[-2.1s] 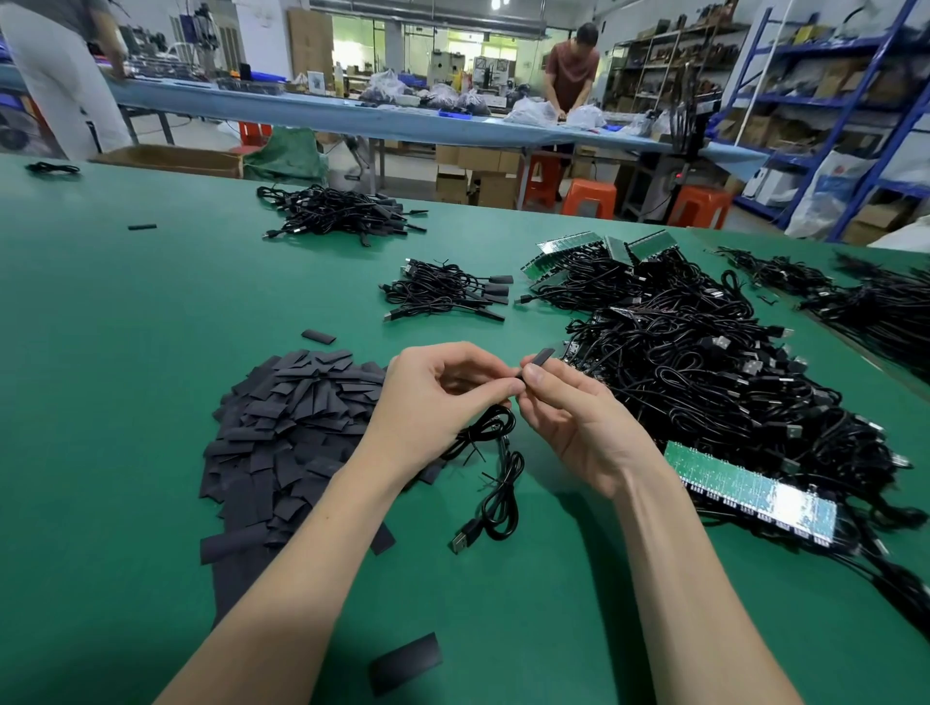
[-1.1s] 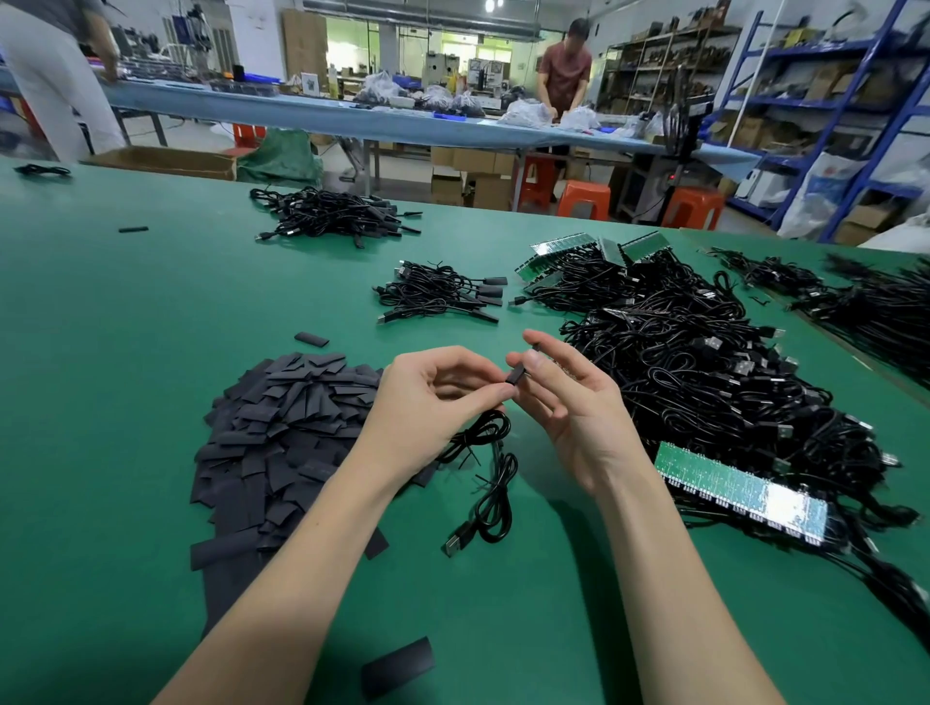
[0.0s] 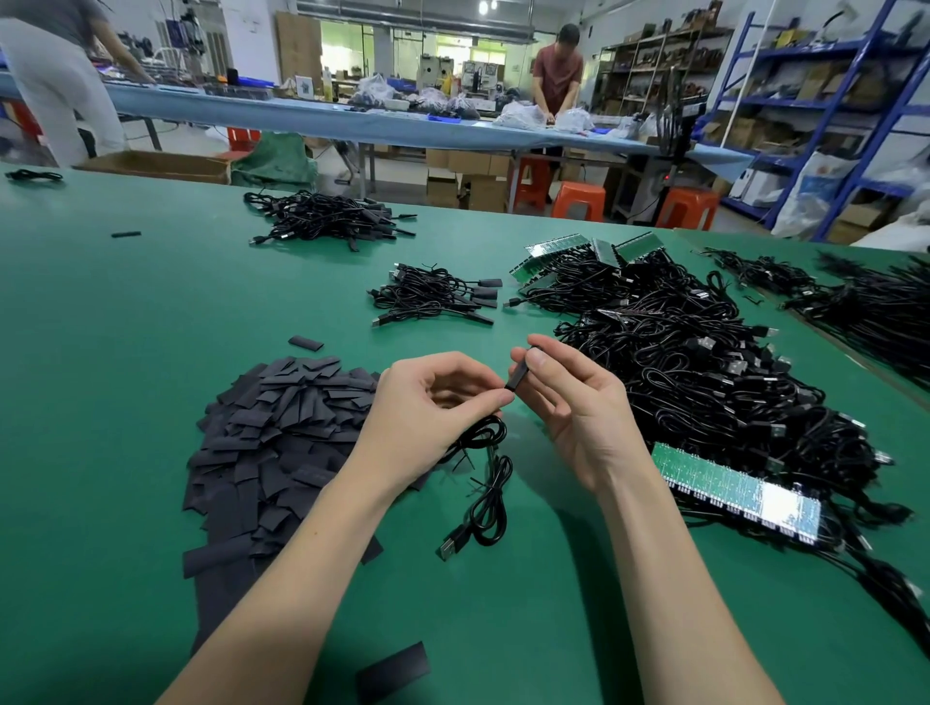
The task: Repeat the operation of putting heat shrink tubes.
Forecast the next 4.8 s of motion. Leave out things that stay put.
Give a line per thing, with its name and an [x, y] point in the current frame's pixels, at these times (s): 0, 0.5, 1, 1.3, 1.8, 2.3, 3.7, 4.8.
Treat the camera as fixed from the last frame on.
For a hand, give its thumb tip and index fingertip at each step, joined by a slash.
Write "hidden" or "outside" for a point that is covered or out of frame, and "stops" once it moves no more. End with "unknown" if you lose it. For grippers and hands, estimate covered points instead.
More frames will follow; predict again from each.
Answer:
coiled black USB cable: [478, 433] [482, 428] [479, 429] [484, 431] [474, 438] [475, 437] [486, 418] [431, 297]
black heat shrink tube: [522, 368] [523, 368] [515, 370] [516, 368] [520, 367] [519, 365] [525, 348] [486, 284]
left hand: [514, 397]/[507, 386] [508, 395]/[510, 378] [501, 397]/[498, 387] [503, 398]/[503, 387] [506, 395]/[501, 384] [508, 395]/[503, 381] [512, 416]/[505, 394] [497, 362]/[493, 358]
right hand: [531, 357]/[528, 340] [528, 369]/[530, 342] [521, 368]/[514, 350] [530, 352]/[511, 342] [528, 363]/[522, 333] [523, 361]/[525, 337] [525, 337]/[551, 304] [480, 436]/[487, 411]

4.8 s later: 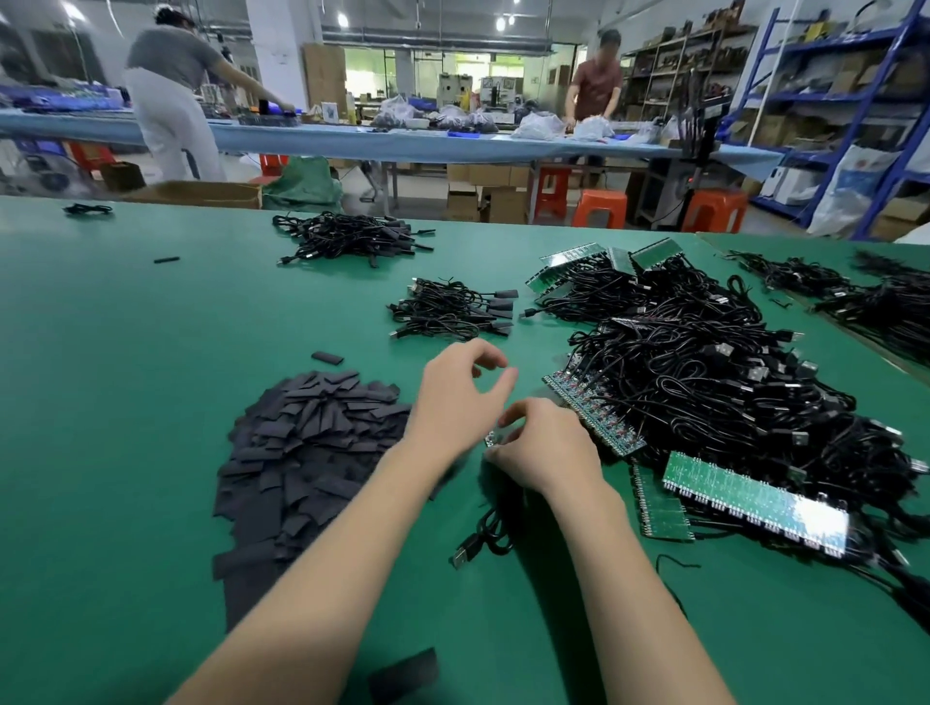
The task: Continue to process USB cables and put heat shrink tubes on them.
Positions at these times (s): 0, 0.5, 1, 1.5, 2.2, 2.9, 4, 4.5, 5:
coiled black USB cable: [498, 520] [492, 509] [466, 497] [422, 498] [420, 503] [414, 504] [415, 506] [396, 511] [391, 514]
black heat shrink tube: hidden hidden hidden [495, 435] [500, 439] [497, 406] [527, 375] [522, 394] [519, 413]
left hand: [510, 372]/[506, 369] [487, 408]/[491, 410] [463, 386]/[472, 391] [465, 393]/[479, 400] [482, 410]/[479, 413] [482, 411]/[479, 400] [483, 415]/[482, 406] [480, 438]/[484, 431] [477, 448]/[485, 440]
right hand: [495, 445]/[502, 421] [486, 424]/[491, 402] [491, 470]/[473, 457] [499, 450]/[504, 446] [515, 441]/[489, 404] [495, 411]/[482, 377] [520, 388]/[511, 374] [517, 408]/[505, 396] [514, 436]/[498, 414]

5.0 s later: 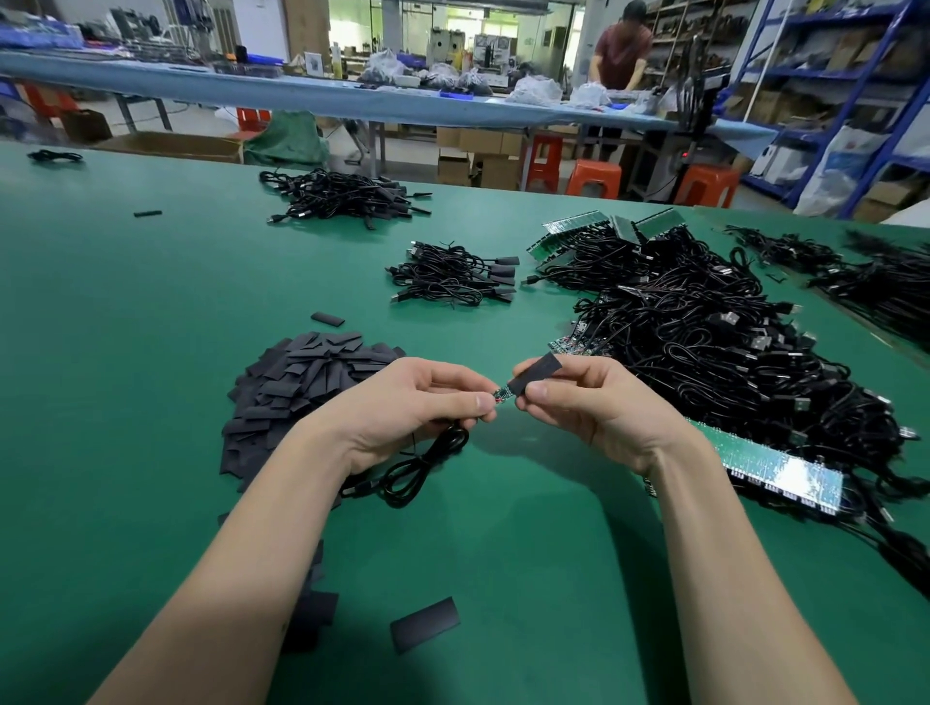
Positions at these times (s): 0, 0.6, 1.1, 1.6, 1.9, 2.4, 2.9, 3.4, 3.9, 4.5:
coiled black USB cable: [417, 468] [432, 458] [448, 433] [469, 419] stops
black heat shrink tube: [535, 374] [525, 371] [532, 353] [529, 358] [528, 359] [528, 362] [524, 366] [509, 353] [510, 360] [505, 363]
left hand: [493, 408]/[499, 401] [502, 392]/[486, 385] [499, 387]/[498, 377] [506, 385]/[505, 380] [506, 384]/[497, 378] [505, 389]/[501, 384] [506, 391]/[496, 390] [498, 378]/[489, 378] stops
right hand: [530, 397]/[514, 374] [521, 391]/[504, 372] [527, 365]/[516, 357] [522, 371]/[510, 364] [519, 370]/[508, 365] [518, 372]/[506, 369] [515, 381]/[500, 378] [509, 357]/[502, 324] [513, 352]/[506, 332] [508, 350]/[500, 332]

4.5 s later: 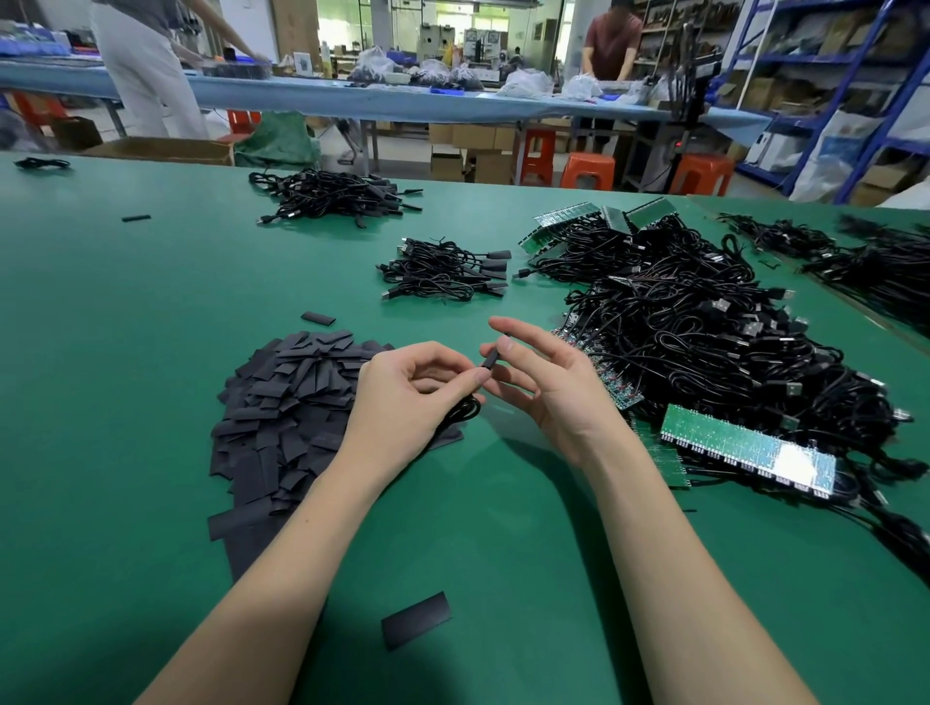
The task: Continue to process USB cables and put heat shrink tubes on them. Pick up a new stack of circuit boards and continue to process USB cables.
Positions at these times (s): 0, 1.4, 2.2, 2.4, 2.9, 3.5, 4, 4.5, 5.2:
coiled black USB cable: [459, 413] [444, 283] [437, 297] stops
black heat shrink tube: [493, 356] [490, 287] [485, 297] stops
circuit board strip with black cables: [600, 369] [600, 369] [600, 369] [601, 350] [581, 316] [472, 261] [434, 375] [479, 400] [498, 399]
coiled black USB cable: hidden hidden hidden hidden hidden hidden [597, 425] [584, 493] [591, 502]
flat black heat shrink tube: [416, 619] [416, 619] [416, 619] [416, 619] [416, 619] [416, 619] [381, 645] [356, 671] [356, 671]
left hand: [487, 374]/[478, 376] [467, 271]/[470, 275] [519, 330]/[525, 343] [566, 336]/[562, 345] [548, 302]/[546, 305] [448, 246]/[457, 253] [474, 365]/[459, 373] [512, 329]/[482, 377] [516, 316]/[494, 373]
right hand: [497, 343]/[488, 325] [507, 332]/[513, 317] [531, 357]/[518, 346] [552, 356]/[540, 347] [524, 368]/[509, 381] [612, 319]/[586, 318] [565, 318]/[517, 351] [510, 377]/[503, 386] [523, 367]/[524, 372]

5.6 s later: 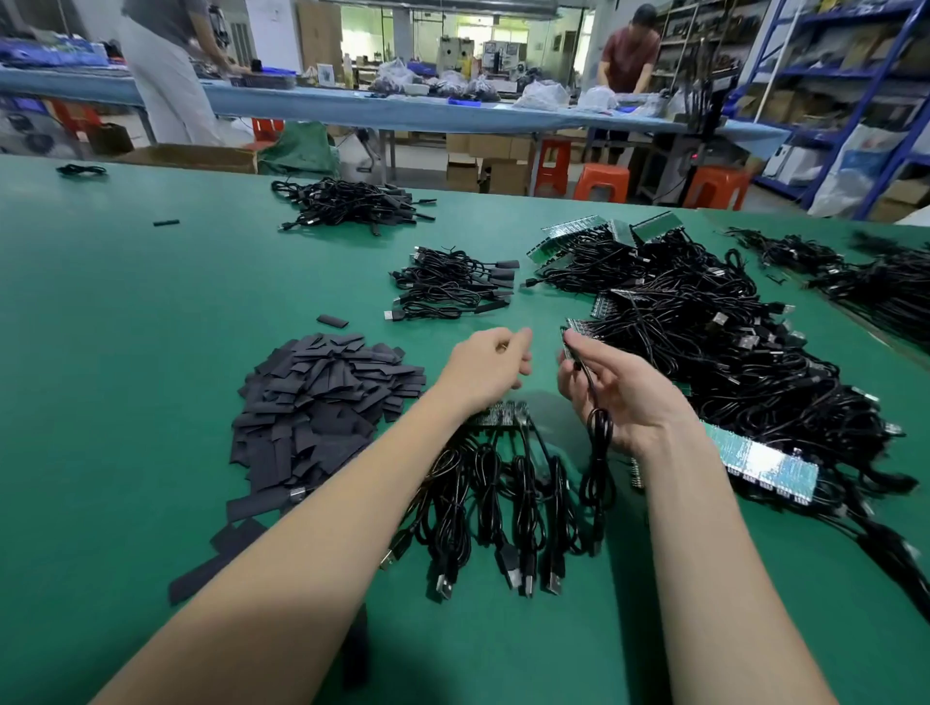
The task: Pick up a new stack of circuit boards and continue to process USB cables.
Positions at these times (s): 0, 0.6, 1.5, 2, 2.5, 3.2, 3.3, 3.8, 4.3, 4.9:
coiled black USB cable: [597, 468] [547, 475] [501, 458] [514, 474] [508, 474] [499, 475] [497, 476] [491, 474] [487, 476] [474, 510]
black heat shrink tube: hidden hidden hidden hidden hidden [506, 329] [508, 340] [503, 334] [499, 333] [513, 354]
left hand: [528, 334]/[530, 367] [456, 333]/[477, 353] [470, 364]/[469, 362] [470, 374]/[465, 370] [442, 389]/[454, 378] [463, 367]/[460, 362] [462, 365]/[460, 363] [469, 369]/[470, 366] [470, 370]/[478, 370] [491, 399]/[496, 389]
right hand: [559, 338]/[558, 350] [482, 343]/[483, 336] [504, 383]/[499, 402] [424, 327]/[412, 331] [393, 347]/[383, 333] [497, 323]/[510, 326] [503, 330]/[515, 335] [501, 331]/[494, 324] [495, 329]/[491, 326] [512, 356]/[495, 351]

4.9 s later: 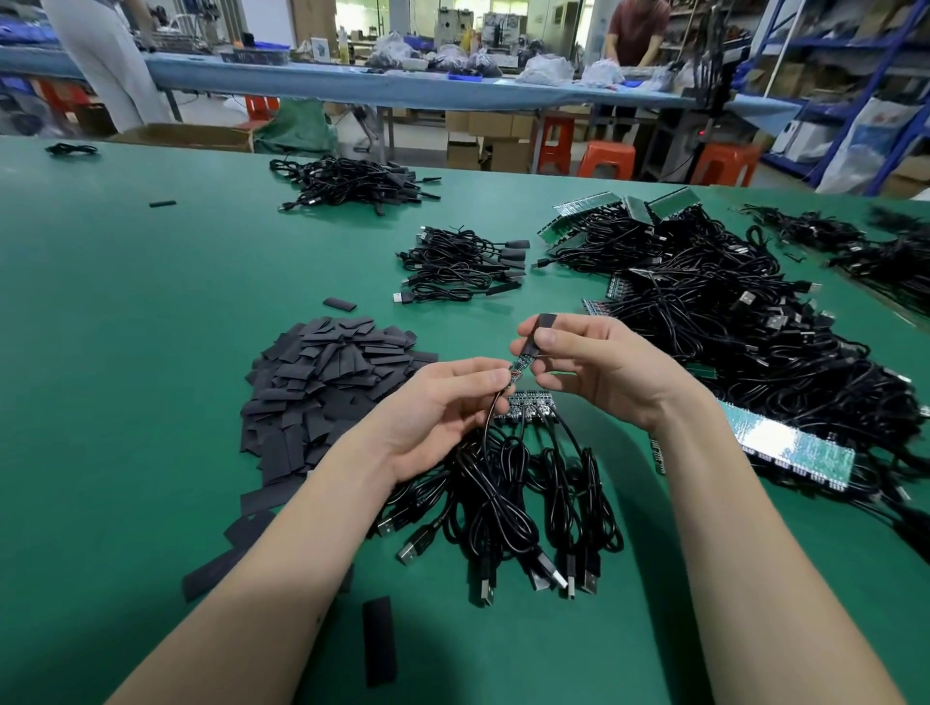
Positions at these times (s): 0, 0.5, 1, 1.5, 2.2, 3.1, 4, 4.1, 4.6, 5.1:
coiled black USB cable: [498, 499] [498, 501] [498, 496] [481, 436] [475, 443] [475, 442] [475, 442] [475, 442] [472, 445] [469, 447]
black heat shrink tube: [538, 336] [538, 338] [524, 346] [548, 319] [537, 317] [528, 328] [528, 323] [529, 323] [529, 328] [524, 330]
left hand: [515, 384]/[518, 372] [506, 380]/[517, 370] [502, 373]/[493, 351] [510, 354]/[504, 335] [510, 348]/[510, 334] [514, 352]/[503, 347] [510, 340]/[504, 339] [512, 341]/[507, 336] [503, 343]/[502, 340] [502, 347]/[494, 348]
right hand: [536, 338]/[518, 333] [533, 355]/[522, 339] [517, 357]/[503, 344] [550, 312]/[539, 314] [534, 313]/[519, 317] [522, 331]/[510, 335] [522, 324]/[510, 320] [525, 323]/[510, 319] [527, 325]/[510, 329] [519, 332]/[504, 335]

